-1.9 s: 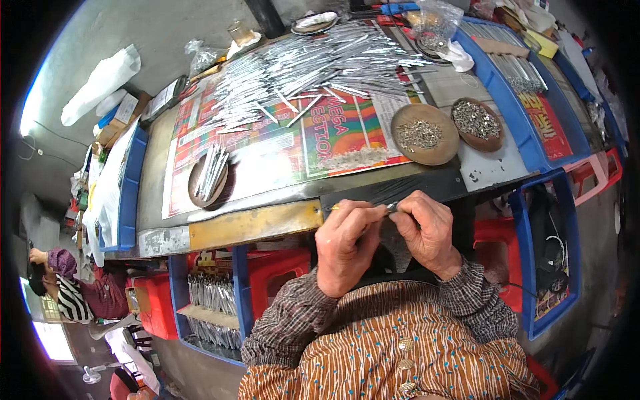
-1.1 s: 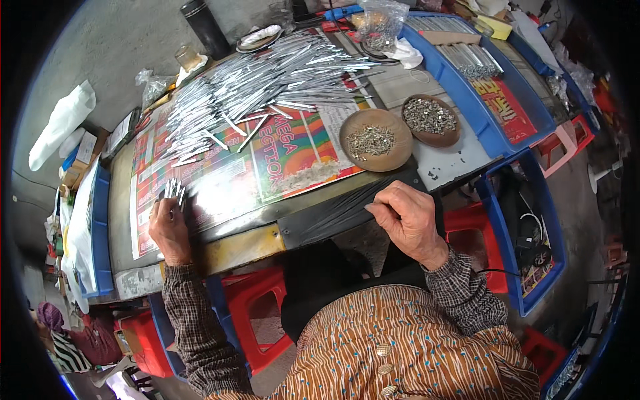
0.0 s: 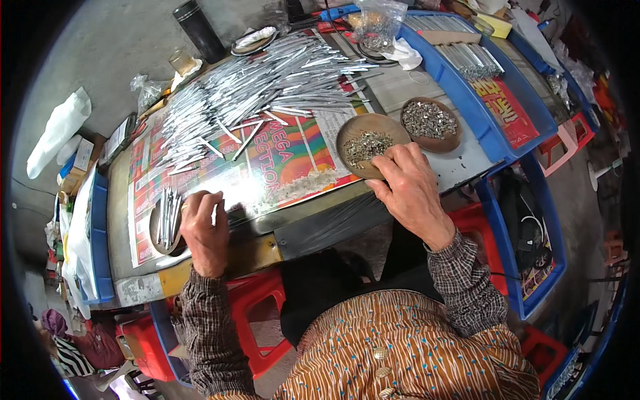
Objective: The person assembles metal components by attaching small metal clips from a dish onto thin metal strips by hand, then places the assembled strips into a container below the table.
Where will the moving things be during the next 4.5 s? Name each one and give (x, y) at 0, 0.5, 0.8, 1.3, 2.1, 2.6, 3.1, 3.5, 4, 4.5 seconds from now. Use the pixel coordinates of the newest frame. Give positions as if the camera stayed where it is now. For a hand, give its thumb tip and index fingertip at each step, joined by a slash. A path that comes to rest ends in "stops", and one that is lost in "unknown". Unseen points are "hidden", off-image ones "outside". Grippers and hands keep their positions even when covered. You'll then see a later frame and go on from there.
thin silver metal strip: (248, 140) (248, 140) (259, 128) (268, 137) (334, 213) (346, 223) (346, 224) (345, 225) (352, 218) (359, 220)
small brassy metal clip: hidden hidden hidden (376, 176) (354, 210) (349, 222) (348, 223) (348, 221) hidden hidden
left hand: (218, 205)/(218, 196) (244, 146)/(243, 138) (253, 136)/(250, 131) (260, 146)/(257, 142) (327, 224)/(329, 211) (336, 234)/(341, 218) (338, 236)/(341, 219) (333, 239)/(336, 220) (341, 237)/(344, 219) (346, 232)/(352, 212)
right hand: (375, 183)/(377, 162) (375, 185)/(377, 170) (376, 183)/(378, 174) (380, 180)/(384, 172) (365, 211)/(363, 205) (357, 224)/(357, 213) (355, 225)/(357, 214) (353, 226)/(359, 212) (355, 218)/(362, 203) (362, 220)/(362, 210)

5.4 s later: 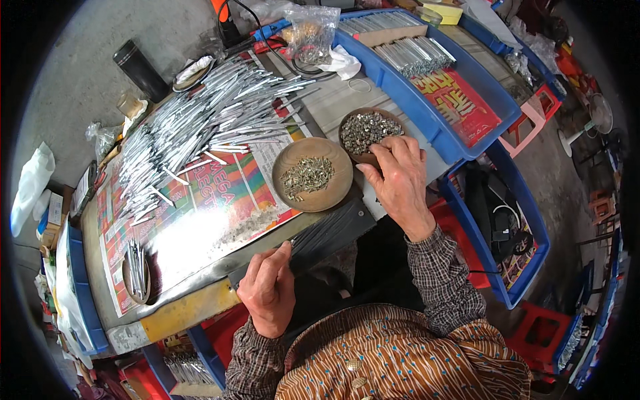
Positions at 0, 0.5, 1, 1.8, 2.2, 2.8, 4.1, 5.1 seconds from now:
thin silver metal strip: (291, 243) (294, 243) (294, 254) (301, 263) stops
left hand: (279, 261)/(286, 245) (282, 260)/(285, 247) (288, 270)/(289, 255) (297, 274)/(297, 261) (297, 274)/(298, 261) (292, 276)/(296, 263) (294, 272)/(295, 260) (296, 277)/(298, 264)
right hand: (364, 169)/(373, 148) (376, 167)/(377, 159) (319, 248)/(317, 243) (308, 267)/(308, 260) (308, 265)/(313, 252) (315, 263)/(318, 249) (306, 264)/(308, 253) (298, 267)/(299, 230)

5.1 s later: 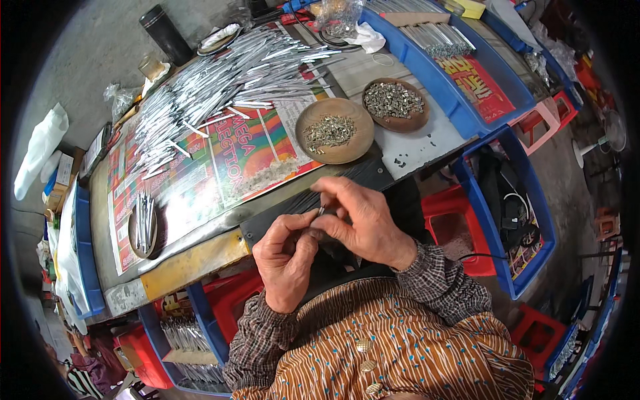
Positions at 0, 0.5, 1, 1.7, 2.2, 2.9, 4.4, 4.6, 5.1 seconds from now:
right hand: (315, 219)/(320, 179) (322, 215)/(332, 186) (317, 220)/(329, 212) (317, 219)/(332, 214) stops

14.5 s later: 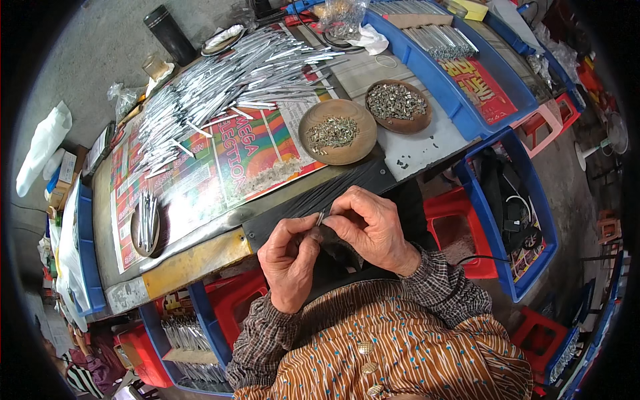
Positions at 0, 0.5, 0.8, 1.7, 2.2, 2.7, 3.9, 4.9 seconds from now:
thin silver metal strip: (320, 219) (324, 218) (325, 216) (324, 224) (325, 217) (325, 222) (306, 208) (321, 218)
left hand: (313, 230)/(314, 218) (315, 232)/(315, 221) (318, 235)/(320, 223) (319, 232)/(319, 224) (319, 230)/(320, 222) (317, 234)/(319, 224) (296, 226)/(301, 212) (313, 234)/(312, 223)
right hand: (326, 220)/(337, 212) (322, 225)/(333, 213) (323, 223)/(333, 216) (324, 216)/(335, 213) (320, 224)/(333, 214) (330, 214)/(339, 210) (336, 205)/(347, 199) (321, 225)/(329, 217)

